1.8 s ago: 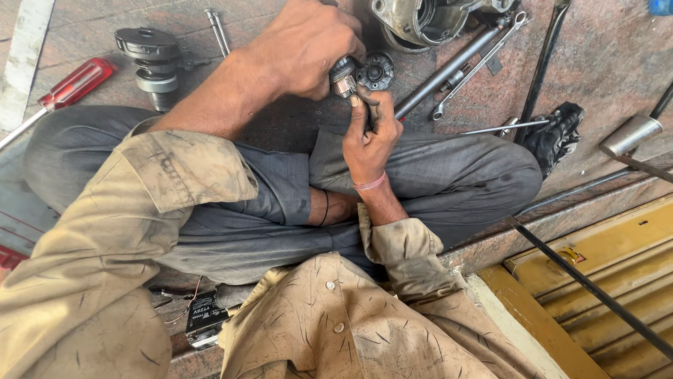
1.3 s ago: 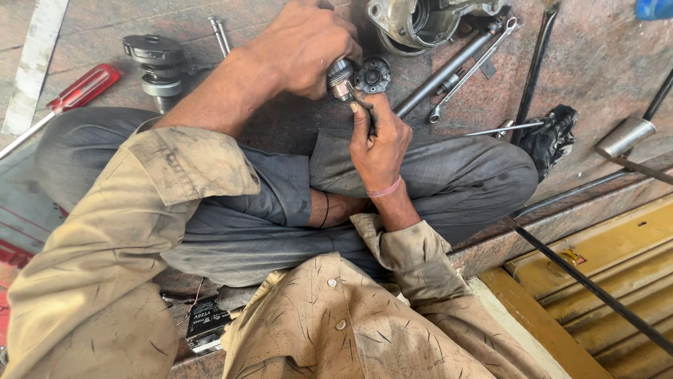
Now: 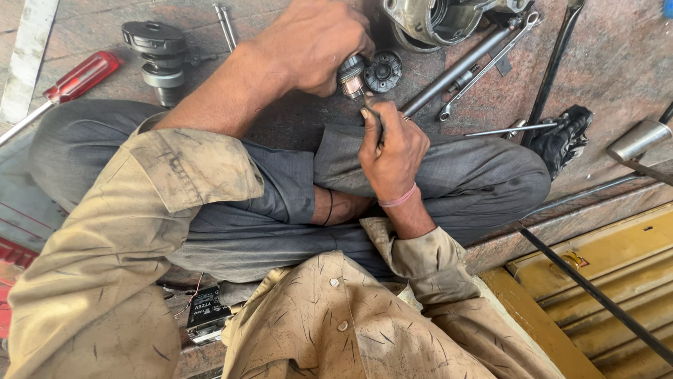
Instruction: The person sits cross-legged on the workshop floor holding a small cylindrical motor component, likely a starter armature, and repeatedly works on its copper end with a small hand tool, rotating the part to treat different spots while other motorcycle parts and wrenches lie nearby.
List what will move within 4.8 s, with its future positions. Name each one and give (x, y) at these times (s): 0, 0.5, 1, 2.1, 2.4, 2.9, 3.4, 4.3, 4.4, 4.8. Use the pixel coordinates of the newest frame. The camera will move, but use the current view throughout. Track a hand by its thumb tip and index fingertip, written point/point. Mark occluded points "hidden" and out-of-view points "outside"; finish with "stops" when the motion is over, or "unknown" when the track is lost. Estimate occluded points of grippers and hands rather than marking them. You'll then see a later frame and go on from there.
small scraping blade with black grip: (374, 112) (377, 107) (372, 103) (373, 106) (374, 106) (373, 100) (377, 104) (386, 94) stops
right hand: (366, 110)/(368, 103) (370, 107)/(375, 99) (366, 103)/(369, 94) (368, 104)/(369, 95) (369, 103)/(370, 94) (368, 100)/(371, 95) (369, 102)/(373, 96) (381, 93)/(384, 89) stops

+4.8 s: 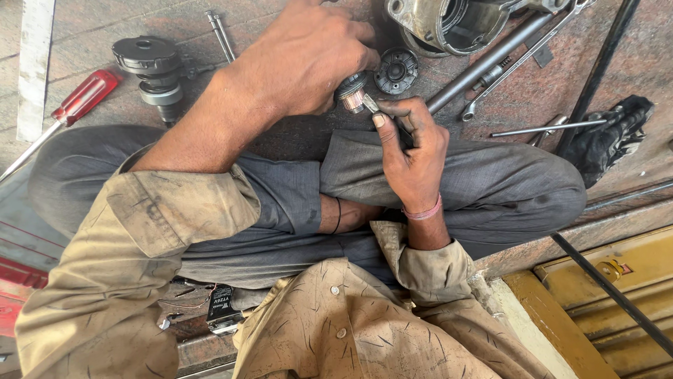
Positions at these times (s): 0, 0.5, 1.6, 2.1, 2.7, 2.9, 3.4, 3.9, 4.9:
small scraping blade with black grip: (385, 116) (381, 118) (377, 118) (383, 124) (378, 118) (378, 118) (383, 128) (377, 131) (380, 135)
left hand: (336, 76)/(360, 67) (332, 99)/(360, 72) (342, 87)/(360, 77) (335, 81)/(361, 75) (337, 86)/(361, 76) (339, 85)/(365, 77) (335, 82)/(362, 75) (337, 86)/(362, 76) (334, 90)/(363, 77)
right hand: (379, 113)/(382, 109) (375, 116)/(381, 112) (367, 111)/(372, 106) (370, 121)/(376, 115) (369, 114)/(374, 107) (368, 110)/(374, 105) (374, 124)/(378, 116) (374, 126)/(373, 117) (374, 130)/(377, 119)

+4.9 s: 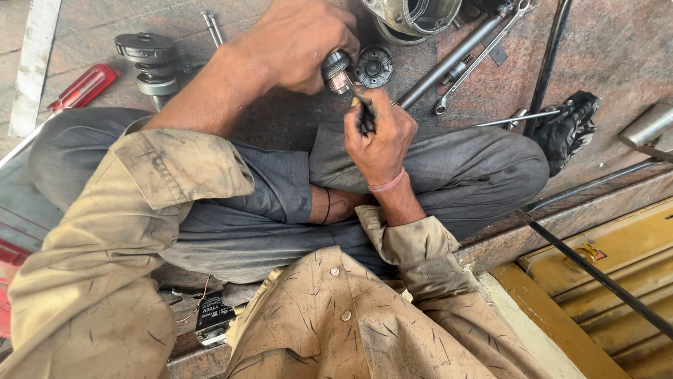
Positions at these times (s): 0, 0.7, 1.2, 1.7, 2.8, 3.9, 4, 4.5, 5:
small scraping blade with black grip: (363, 105) (359, 98) (368, 102) (365, 92) (362, 105) (365, 91) (366, 93) (368, 103) (365, 96)
left hand: (320, 71)/(344, 57) (323, 72)/(346, 59) (323, 68)/(345, 58) (323, 73)/(344, 61) (319, 71)/(347, 62) (315, 69)/(347, 58) (317, 70)/(347, 58) (327, 88)/(339, 65) (339, 81)/(366, 64)
right hand: (357, 103)/(359, 90) (353, 91)/(357, 85) (361, 99)/(363, 90) (358, 87)/(359, 83) (356, 103)/(358, 98) (353, 87)/(354, 80) (357, 90)/(356, 82) (362, 99)/(367, 79) (356, 100)/(361, 97)

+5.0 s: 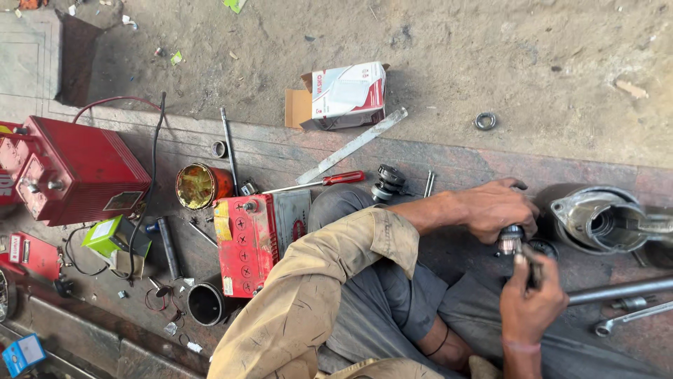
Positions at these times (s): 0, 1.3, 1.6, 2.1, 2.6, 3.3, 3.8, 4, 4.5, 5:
starter armature with copper commutator: (511, 238) (515, 237) (524, 237) stops
small scraping blade with black grip: (531, 263) (531, 270) (538, 267) (550, 260) (547, 265) (540, 261) (543, 269) (549, 263) (550, 265) (543, 262)
left hand: (518, 242)/(545, 239) (513, 238)/(537, 237) (512, 240)/(535, 231) (510, 231)/(538, 233) (512, 229)/(538, 230) (508, 230)/(535, 231) (510, 231)/(538, 232) (514, 229)/(539, 231) (519, 229)/(538, 229) (515, 232)/(530, 226)
right hand: (522, 262)/(527, 263) (523, 263)/(527, 265) (532, 259)/(538, 255) (543, 252)/(546, 247) (541, 256)/(543, 253) (534, 250)/(536, 250) (538, 262)/(539, 258) (541, 257)/(545, 251) (543, 259)/(547, 255) (535, 253)/(541, 252)

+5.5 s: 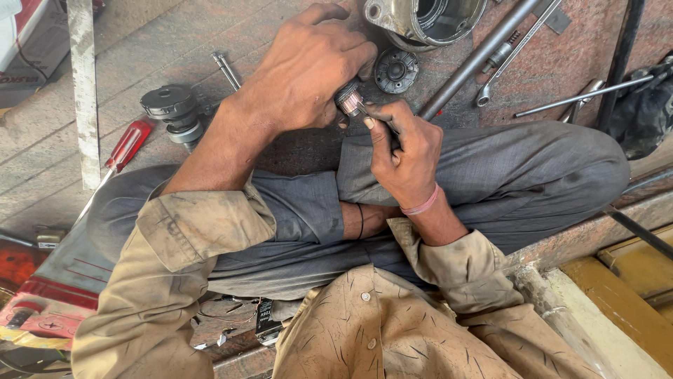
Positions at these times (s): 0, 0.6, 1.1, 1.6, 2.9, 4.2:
right hand: (366, 113)/(371, 109) (363, 113)/(366, 111) (377, 123)/(373, 113) (373, 127)/(368, 117) (369, 112)/(364, 104) (372, 108)/(366, 99)

